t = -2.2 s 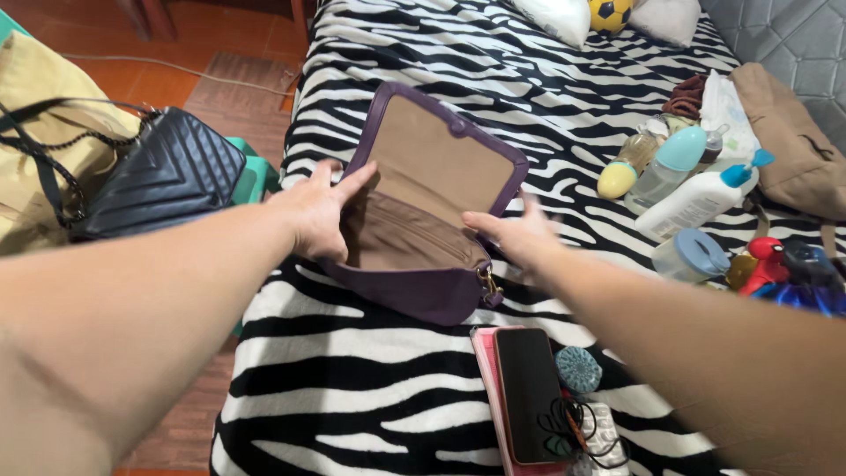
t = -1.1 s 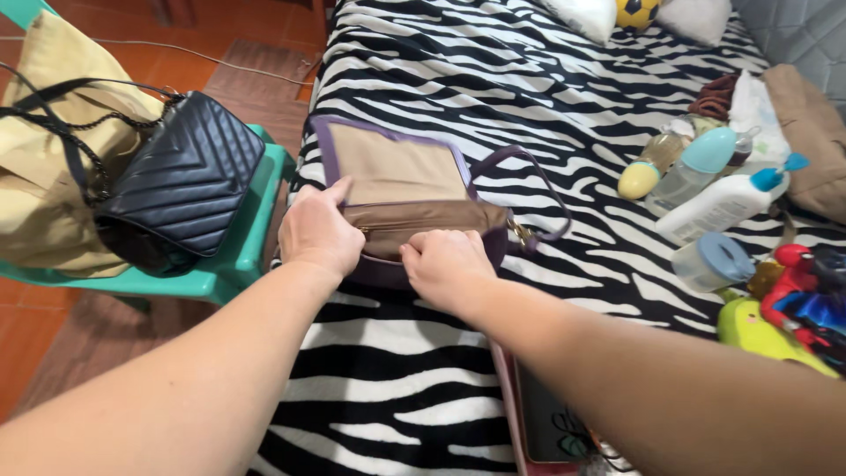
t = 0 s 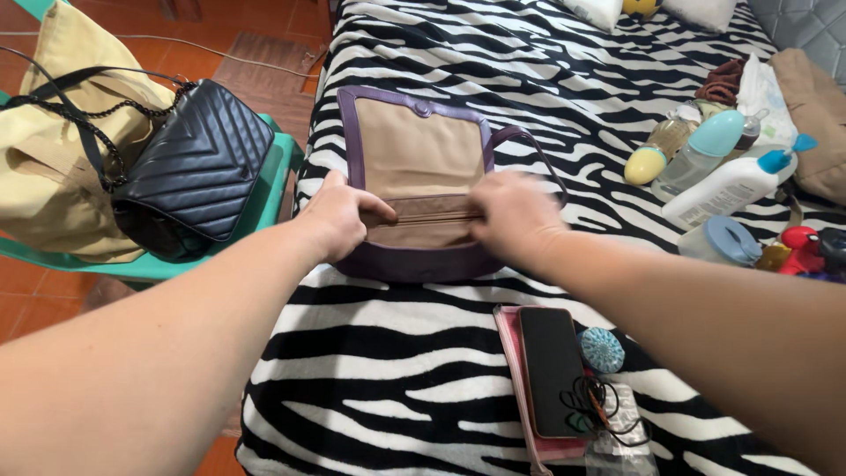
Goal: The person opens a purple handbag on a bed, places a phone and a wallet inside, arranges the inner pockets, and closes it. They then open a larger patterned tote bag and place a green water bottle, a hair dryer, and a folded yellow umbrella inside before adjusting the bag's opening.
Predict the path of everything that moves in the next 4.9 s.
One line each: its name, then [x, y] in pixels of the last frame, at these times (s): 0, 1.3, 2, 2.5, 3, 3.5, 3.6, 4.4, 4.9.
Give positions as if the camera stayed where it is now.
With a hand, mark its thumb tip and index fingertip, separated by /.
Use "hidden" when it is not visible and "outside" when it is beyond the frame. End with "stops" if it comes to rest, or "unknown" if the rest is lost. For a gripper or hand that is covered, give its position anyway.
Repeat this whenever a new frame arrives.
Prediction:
purple handbag: [418, 212] [400, 212] [409, 221] [412, 216] [421, 211] [425, 208] [423, 207] [400, 205] [400, 205]
round blue patterned case: [601, 349] [601, 349] [597, 344] [416, 238] [402, 264] [451, 259] [448, 259] [446, 247] [446, 247]
black smartphone: [553, 370] [553, 370] [553, 370] [553, 370] [553, 370] [553, 370] [553, 370] [554, 365] [601, 306]
bundled black earphones: [592, 407] [592, 407] [592, 407] [592, 407] [592, 407] [592, 407] [592, 407] [592, 416] [628, 374]
left hand: [348, 230]/[388, 219] [350, 136]/[359, 184] [390, 268]/[358, 150] [382, 255]/[378, 151] [350, 228]/[359, 145] [363, 237]/[375, 151] [361, 232]/[375, 146] [339, 223]/[351, 137] [341, 226]/[348, 136]
right hand: [471, 230]/[472, 217] [486, 257]/[486, 186] [578, 363]/[603, 340] [414, 254]/[436, 230] [403, 302]/[414, 280] [472, 259]/[478, 255] [464, 260]/[475, 251] [511, 370]/[576, 322] [578, 318]/[605, 265]

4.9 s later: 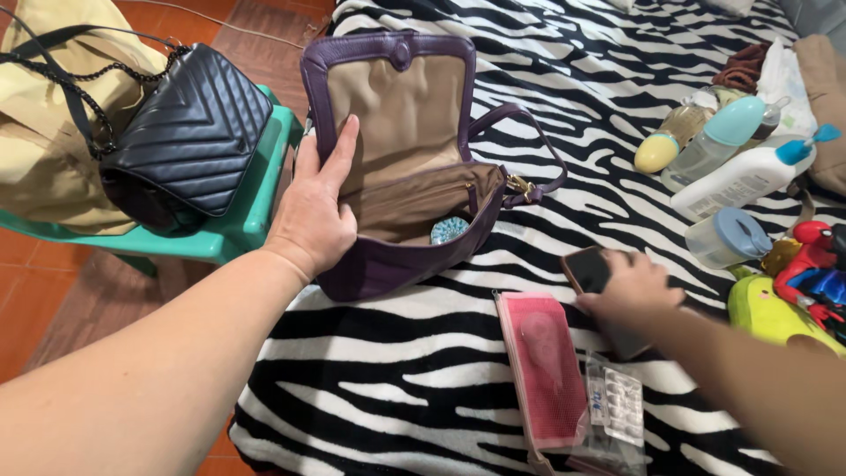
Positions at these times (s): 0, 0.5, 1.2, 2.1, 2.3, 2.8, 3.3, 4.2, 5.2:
purple handbag: [403, 188] [407, 191] [413, 185] [432, 204] [432, 210] [422, 195] [418, 190] [410, 205] [403, 203]
black smartphone: [605, 299] [606, 323] stops
pink zippered pouch: [545, 368] [520, 299] [411, 226] [372, 264] [376, 277] [425, 262] stops
bundled black earphones: [630, 369] [670, 327] stops
left hand: [341, 208]/[351, 113] [374, 248]/[352, 116] [374, 245]/[362, 112] [364, 212]/[371, 125] [361, 205]/[364, 120] [355, 185]/[357, 111] [354, 183]/[354, 99] [386, 204]/[337, 120] [412, 261]/[390, 244]
right hand: [579, 309]/[608, 257] [551, 288]/[549, 291] [472, 220]/[433, 207] [403, 289]/[401, 289] [385, 294]/[384, 280] [450, 255]/[431, 251] [478, 247]/[476, 244] [443, 248]/[444, 218] [435, 244]/[445, 226]

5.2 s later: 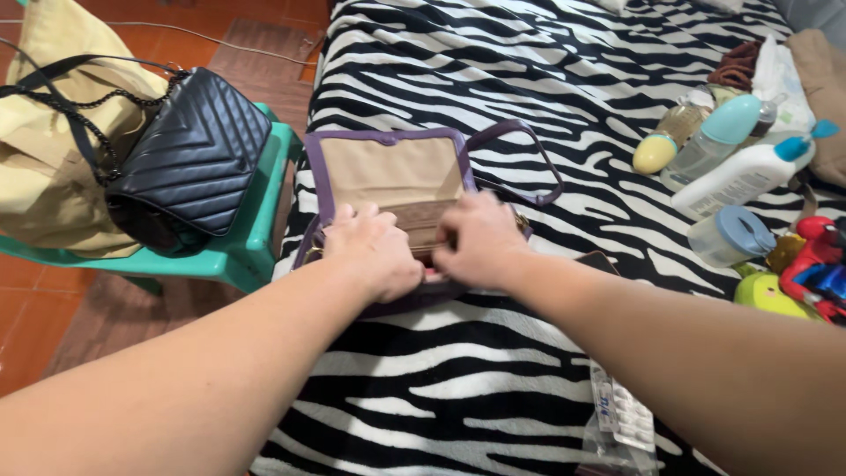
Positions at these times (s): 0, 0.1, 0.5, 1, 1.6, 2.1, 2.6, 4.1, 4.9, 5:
purple handbag: [403, 212] [398, 216] [395, 215] [401, 213] [403, 217] [426, 200] [427, 200] [482, 215] stops
clear bag of pill blister packs: [619, 416] [619, 416] [619, 416] [601, 271] [415, 239] [400, 242] [405, 246] [500, 253] stops
bundled black earphones: [676, 328] [676, 328] [676, 328] [676, 328] hidden hidden hidden [659, 345] [689, 201] [633, 211]
left hand: [414, 269]/[392, 253] [407, 265]/[388, 259] [398, 269]/[385, 268] [404, 275]/[396, 269] [413, 261]/[387, 263] [392, 177]/[381, 193] [366, 154]/[370, 181] [438, 153]/[440, 186] [431, 153]/[421, 182] [435, 156]/[429, 188]
right hand: [437, 252]/[446, 233] [483, 221]/[488, 212] [621, 383]/[628, 401] [579, 283]/[597, 250] [449, 244]/[435, 234] [420, 255]/[397, 247] [430, 254]/[429, 249] [652, 357]/[650, 345] [707, 194]/[682, 192] [651, 197]/[627, 188]

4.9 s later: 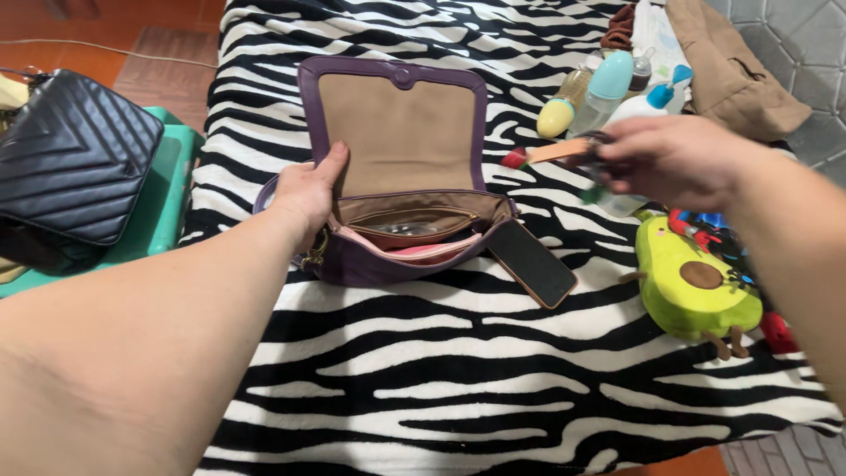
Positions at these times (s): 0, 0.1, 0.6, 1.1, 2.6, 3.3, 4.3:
purple handbag: [403, 192] [407, 191] [417, 187] [398, 179] [391, 185] [381, 191] [389, 181]
black smartphone: [531, 262] [531, 262] [531, 262] [531, 262] [551, 227] [436, 189] [400, 245]
bundled black earphones: [586, 159] [538, 174] hidden hidden [426, 211] hidden hidden
left hand: [345, 139]/[343, 170] [349, 141]/[353, 175] [364, 139]/[372, 171] [345, 130]/[343, 170] [359, 243]/[311, 104] [387, 264]/[340, 124] [347, 220]/[315, 108]
right hand: [600, 150]/[581, 152] [552, 159]/[532, 153] [438, 232]/[419, 232] [417, 216]/[415, 212] [552, 229]/[555, 214] [449, 203]/[429, 176] [427, 210]/[416, 199]

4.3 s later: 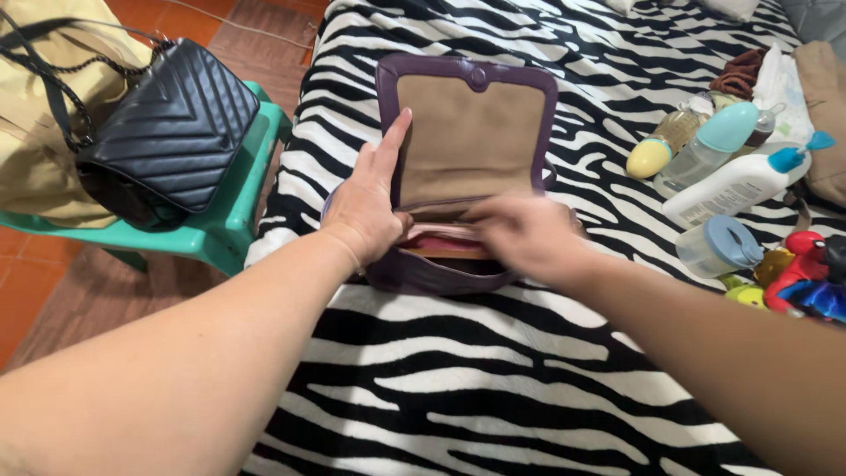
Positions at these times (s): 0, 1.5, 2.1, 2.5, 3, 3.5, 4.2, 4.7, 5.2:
purple handbag: [460, 196] [459, 205] [454, 209] [442, 192] [449, 193] [456, 198] [461, 197] [456, 199] [446, 200]
left hand: [409, 227]/[403, 113] [489, 243]/[489, 244] [522, 280]/[493, 260] [526, 230]/[497, 221] [504, 227]/[490, 224] [437, 201]/[433, 197] [393, 228]/[393, 216] [447, 230]/[457, 222] [508, 271]/[500, 262]
right hand: [491, 231]/[481, 217] [528, 254]/[525, 253] [527, 252]/[518, 257] [517, 216]/[513, 226] [522, 225]/[517, 232] [530, 221]/[531, 226] [526, 245]/[525, 219] [525, 254]/[521, 230] [531, 259]/[536, 226]

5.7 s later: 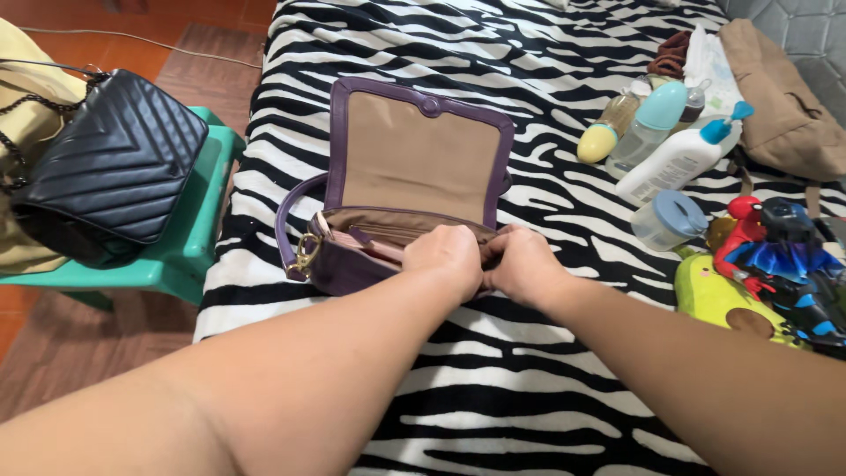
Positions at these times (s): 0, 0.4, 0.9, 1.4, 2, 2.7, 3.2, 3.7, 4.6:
pink zippered pouch: [381, 251] [381, 251] [381, 251] [381, 251] [422, 255] [406, 260] [393, 270] [418, 257] [311, 234]
left hand: [470, 268]/[459, 260] [481, 266]/[465, 258] [468, 278]/[457, 271] [487, 255]/[487, 248] [356, 238]/[337, 229] [403, 321]/[403, 275] [394, 321]/[401, 312] [382, 305]/[394, 254] [345, 231]/[340, 214]
right hand: [477, 286]/[483, 265] [484, 272]/[488, 261] [473, 267]/[478, 220] [483, 267]/[484, 258] [474, 273]/[483, 270] [438, 265]/[440, 223] [440, 232]/[445, 222] [433, 235]/[447, 227] [356, 248]/[361, 238]

